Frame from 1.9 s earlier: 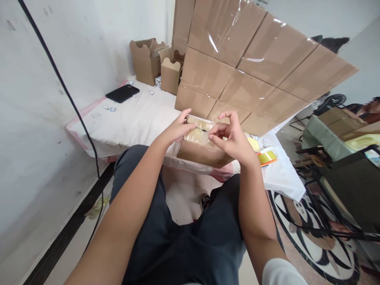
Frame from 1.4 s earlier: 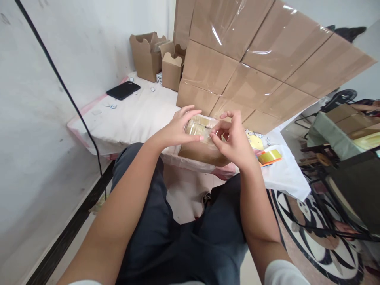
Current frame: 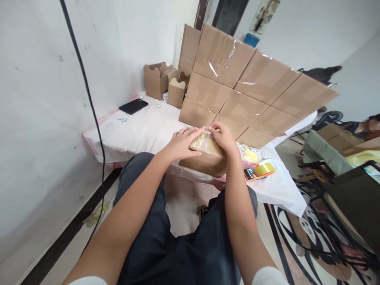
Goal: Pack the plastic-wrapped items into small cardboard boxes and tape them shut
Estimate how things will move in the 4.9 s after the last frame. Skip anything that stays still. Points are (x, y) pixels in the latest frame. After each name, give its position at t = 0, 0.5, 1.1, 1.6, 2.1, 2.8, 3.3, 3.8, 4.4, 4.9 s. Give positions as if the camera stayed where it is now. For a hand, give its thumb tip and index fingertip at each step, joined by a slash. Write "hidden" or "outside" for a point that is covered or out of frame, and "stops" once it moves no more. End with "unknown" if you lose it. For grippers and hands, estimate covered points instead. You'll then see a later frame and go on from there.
small taped cardboard box: (204, 154) (199, 153) (199, 153) (205, 154) (199, 152) (286, 182) (282, 165) (277, 146) stops
silver plastic-wrapped packet: (165, 97) (165, 97) (165, 97) hidden hidden hidden hidden hidden (167, 80) (171, 83)
clear tape strip: (204, 142) (202, 141) (205, 141) (214, 143) hidden hidden hidden hidden hidden hidden
left hand: (200, 154)/(204, 128) (199, 156)/(204, 142) (200, 154)/(206, 151) (199, 154)/(207, 156) (193, 151)/(198, 137) (208, 166)/(208, 157) (208, 167)/(208, 158) (192, 143)/(193, 144) (157, 92)/(142, 80) (161, 93)/(147, 78)
right hand: (210, 128)/(209, 131) (210, 132)/(207, 130) (210, 135)/(209, 136) (234, 154)/(229, 149) (215, 179)/(239, 156) (286, 190)/(322, 204) unknown

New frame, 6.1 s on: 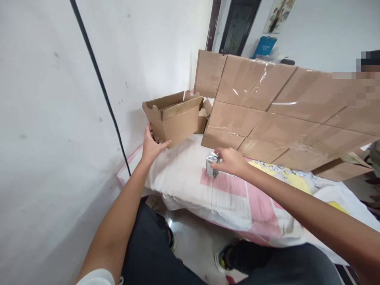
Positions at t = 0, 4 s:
long cardboard box with notched flaps: (175, 118) (240, 178)
left hand: (170, 143)/(151, 123) (209, 187)/(206, 157)

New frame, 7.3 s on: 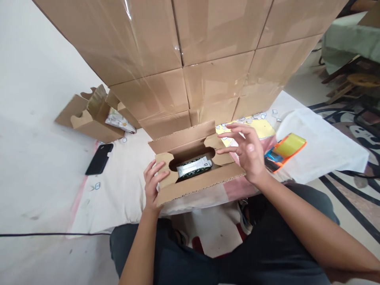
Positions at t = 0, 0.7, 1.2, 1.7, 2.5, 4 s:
orange and blue tape dispenser: (285, 151) (285, 151) (285, 151) (269, 163) (248, 178) (247, 189)
left hand: (164, 188)/(168, 174) (162, 182)/(155, 163) (180, 182)/(173, 166) (178, 180)/(171, 164) (232, 209)/(236, 203) (245, 216)/(239, 202)
right hand: (245, 144)/(229, 129) (221, 153)/(210, 140) (239, 159)/(231, 144) unknown

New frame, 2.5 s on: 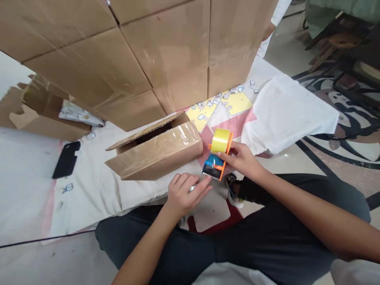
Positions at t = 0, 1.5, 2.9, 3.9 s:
orange and blue tape dispenser: (218, 154) (215, 164) (213, 168) (223, 146)
left hand: (206, 187)/(208, 180) (217, 191)/(213, 179) (217, 182)/(225, 185) (226, 197)/(235, 208)
right hand: (215, 154)/(215, 151) (218, 156)/(218, 165) (222, 155)/(221, 169) (235, 133)/(227, 147)

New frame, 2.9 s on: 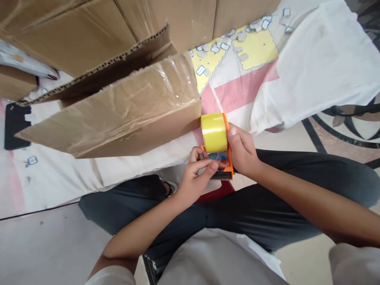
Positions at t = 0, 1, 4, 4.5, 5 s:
orange and blue tape dispenser: (216, 146) (237, 113) hidden hidden (237, 156)
clear tape strip: hidden (230, 172) (249, 190) hidden hidden
left hand: (219, 162)/(226, 164) (228, 180)/(236, 191) (235, 224)/(235, 221) (230, 192)/(230, 194) (226, 187)/(218, 189)
right hand: (231, 127)/(224, 146) (256, 92)/(236, 116) unknown

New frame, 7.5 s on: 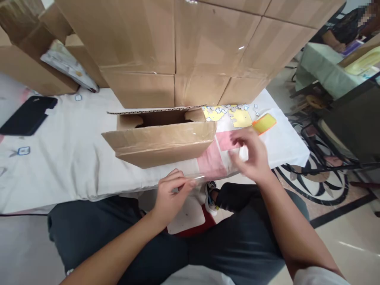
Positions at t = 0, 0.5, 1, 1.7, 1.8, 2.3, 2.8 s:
clear tape strip: (196, 180) (183, 174) (179, 172) (181, 175) (180, 178) (181, 138) (158, 141)
left hand: (194, 179)/(198, 187) (185, 179)/(189, 185) (182, 185)/(187, 186) (185, 189)/(190, 187) (183, 188)/(189, 175) (139, 162)/(141, 149) (144, 157)/(147, 146)
right hand: (230, 149)/(229, 138) (193, 181)/(179, 167) (180, 167)/(178, 175) (177, 162)/(176, 171) (176, 163)/(175, 173) (207, 132)/(214, 138) (177, 155)/(185, 132)

